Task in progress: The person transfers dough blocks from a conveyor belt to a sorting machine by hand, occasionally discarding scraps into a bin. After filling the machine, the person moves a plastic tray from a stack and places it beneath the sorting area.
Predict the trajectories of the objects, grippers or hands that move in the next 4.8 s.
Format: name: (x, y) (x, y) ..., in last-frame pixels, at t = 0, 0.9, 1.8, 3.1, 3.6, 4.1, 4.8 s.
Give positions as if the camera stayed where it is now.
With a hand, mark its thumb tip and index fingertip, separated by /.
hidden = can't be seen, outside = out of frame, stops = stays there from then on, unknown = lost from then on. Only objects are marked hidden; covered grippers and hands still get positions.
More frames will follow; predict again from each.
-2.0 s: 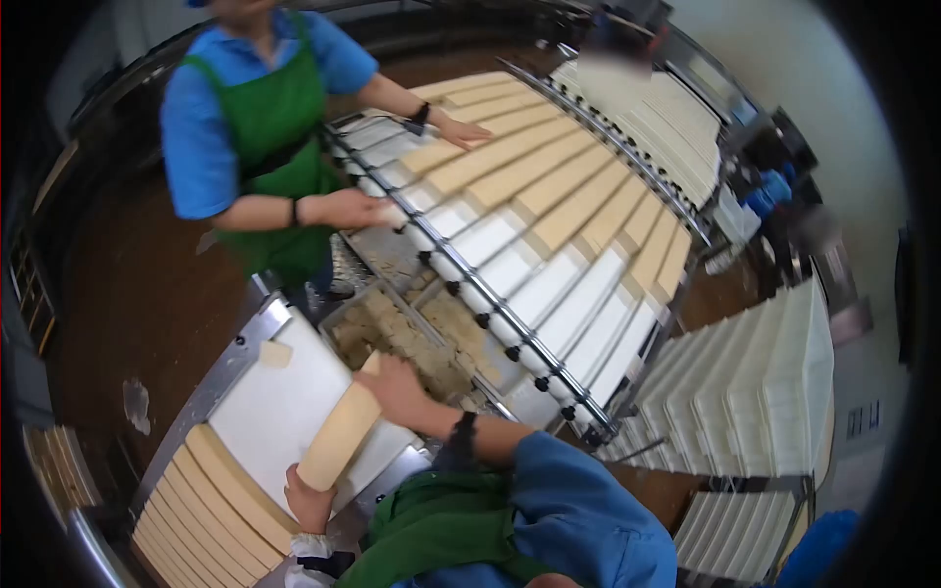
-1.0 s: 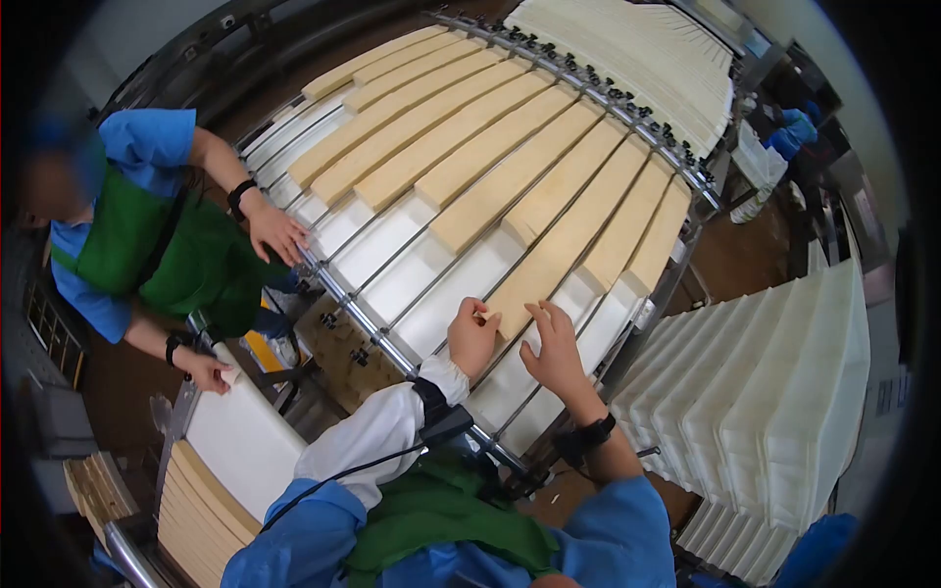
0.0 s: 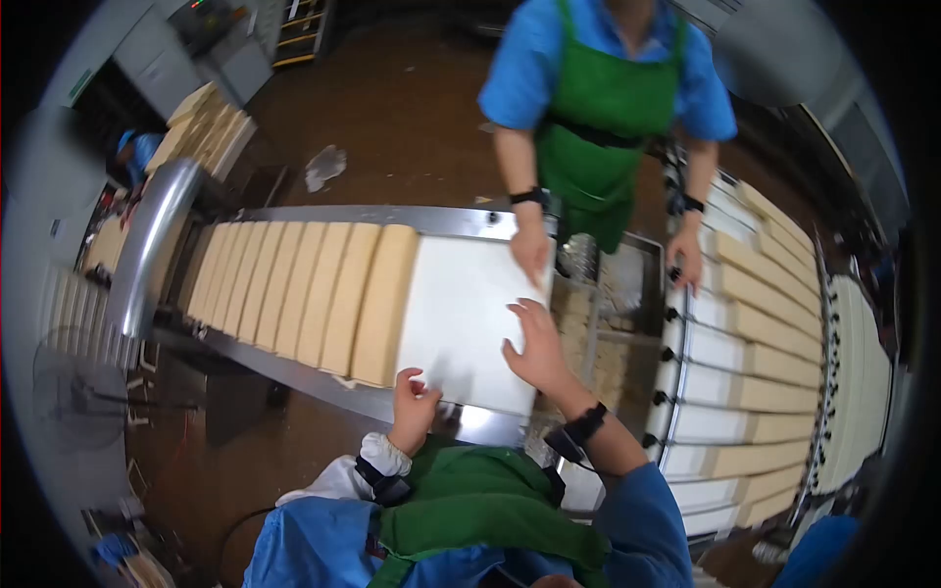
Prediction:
long pale dough block: (384, 304) (397, 315) (635, 409) (741, 425) (735, 430) stops
long pale dough block: hidden (341, 295) (341, 295) (341, 295) (341, 295) (377, 309) (380, 313)
left hand: (437, 395)/(421, 371) (396, 384)/(384, 356) (566, 420)/(580, 377) (676, 390)/(681, 365) (443, 373)/(425, 345) (369, 387)/(346, 362) (371, 376)/(351, 351)
right hand: (509, 342)/(513, 307) (400, 257)/(418, 235) (670, 427)/(689, 399) (690, 425)/(710, 405) (556, 404)/(564, 378) (362, 275)/(365, 247) (381, 253)/(396, 232)

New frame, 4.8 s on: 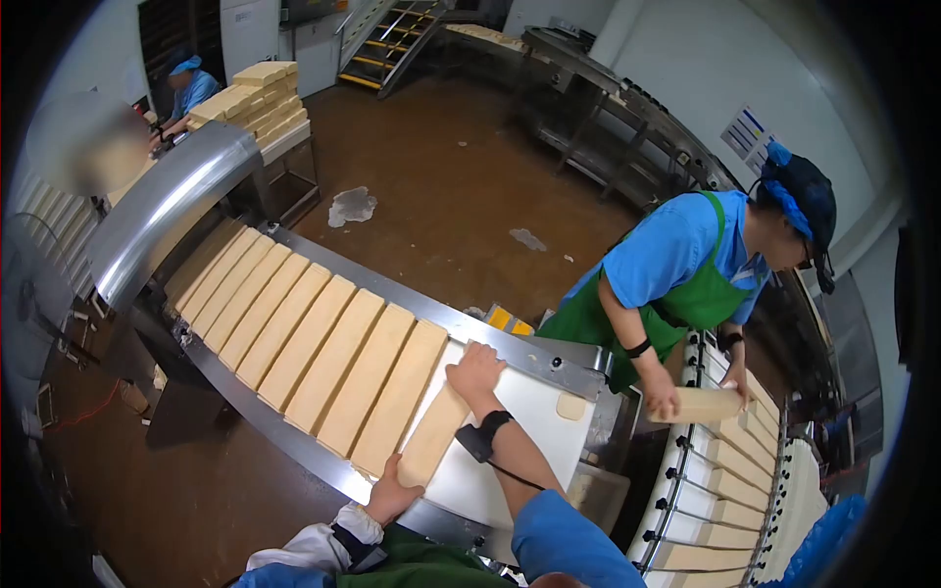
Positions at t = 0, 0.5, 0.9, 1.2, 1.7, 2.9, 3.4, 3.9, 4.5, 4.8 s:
long pale dough block: (437, 426) (486, 466) (617, 549) outside outside outside stops
long pale dough block: (366, 379) (366, 379) (366, 379) (366, 379) (366, 379) (366, 379) (411, 410) (421, 421) (485, 474) (621, 554)
left hand: (424, 491)/(395, 455) (440, 496)/(437, 449) (570, 558)/(593, 526) outside outside (484, 520)/(475, 497) (401, 484)/(372, 449) (409, 480)/(389, 451) (437, 487)/(436, 456) (566, 562)/(584, 523)
right hand: (454, 366)/(474, 350) (520, 483)/(551, 440) (642, 565)/(665, 547) outside outside (592, 534)/(612, 517) (420, 365)/(437, 337) (437, 364)/(460, 343) (519, 493)/(538, 465) (628, 569)/(652, 553)

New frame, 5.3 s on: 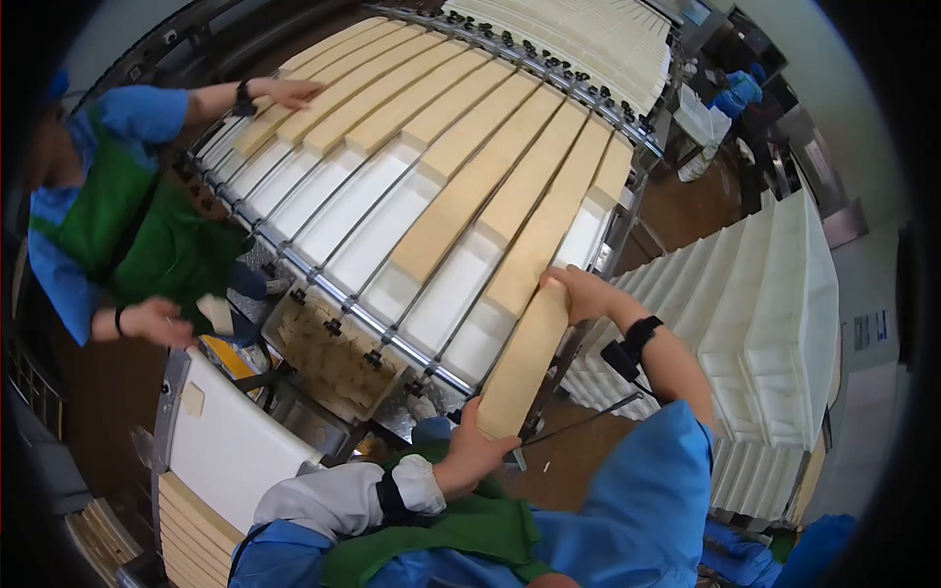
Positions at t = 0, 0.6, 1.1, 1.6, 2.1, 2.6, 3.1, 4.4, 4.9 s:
long pale dough block: (525, 360) (579, 257) (585, 220) (582, 245) stops
long pale dough block: (212, 531) (212, 531) (212, 531) (212, 531) (223, 513) (223, 510) (240, 487) (363, 182) (363, 182)
thin dough scrap: hidden (558, 309) (423, 381) hidden hidden hidden hidden hidden hidden
thin dough scrap: hidden hidden hidden hidden hidden hidden hidden (320, 236) (229, 378)
left hand: (519, 441)/(489, 398) (555, 304)/(549, 298) (417, 392)/(410, 376) (280, 505)/(270, 500) (254, 554)/(241, 563) (248, 547)/(236, 549) (256, 534)/(229, 522) (326, 239)/(310, 226) (217, 313)/(199, 296)
right hand: (571, 320)/(543, 278) (584, 311)/(597, 267) (548, 298)/(555, 249) (266, 477)/(238, 473) (184, 508)/(163, 493) (175, 502)/(161, 479) (243, 482)/(204, 444) (443, 302)/(448, 270) (551, 433)/(574, 414)

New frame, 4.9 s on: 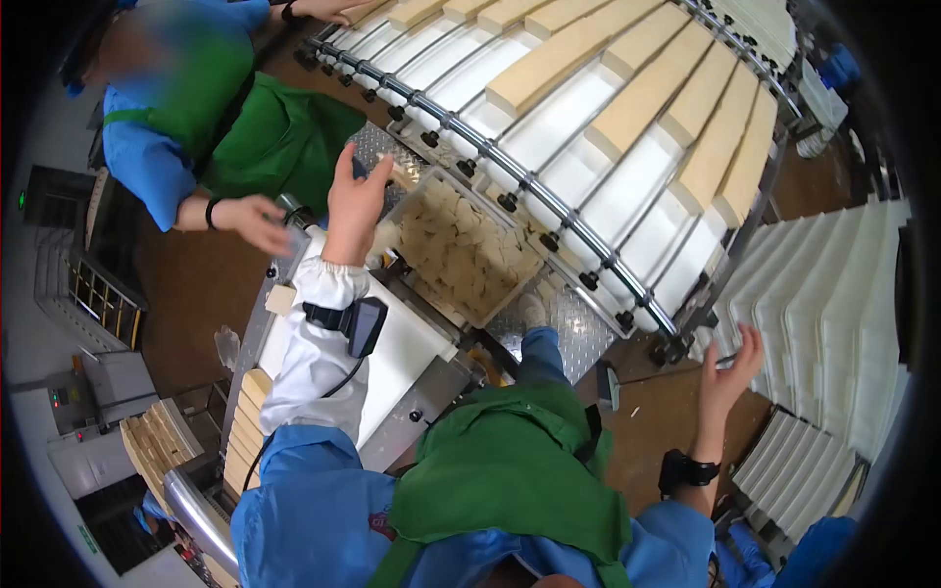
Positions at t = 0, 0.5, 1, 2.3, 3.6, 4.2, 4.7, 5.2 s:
white plastic tray: (879, 326) (879, 326) (887, 330) (807, 386) (519, 297) (464, 231) (455, 245) (471, 263)
left hand: (387, 159)/(357, 146) (507, 312)/(493, 274) (613, 319)/(600, 283) (669, 489)/(685, 489) (487, 363)/(478, 347) (449, 294)/(442, 289) (441, 294)/(431, 292) (459, 308)/(450, 305)

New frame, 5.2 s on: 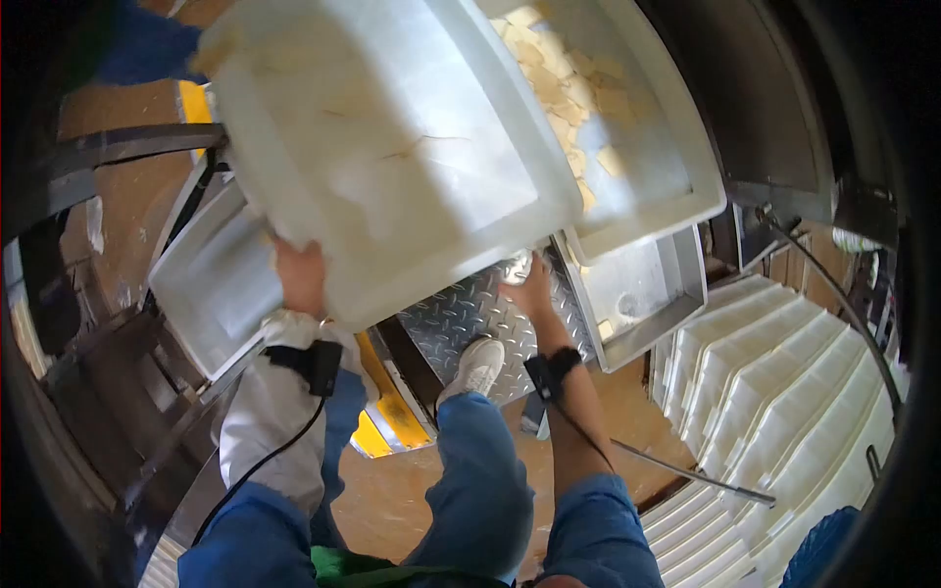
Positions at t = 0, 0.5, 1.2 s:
right hand: (495, 284)/(529, 248) (506, 256)/(521, 236) (520, 276)/(537, 264)

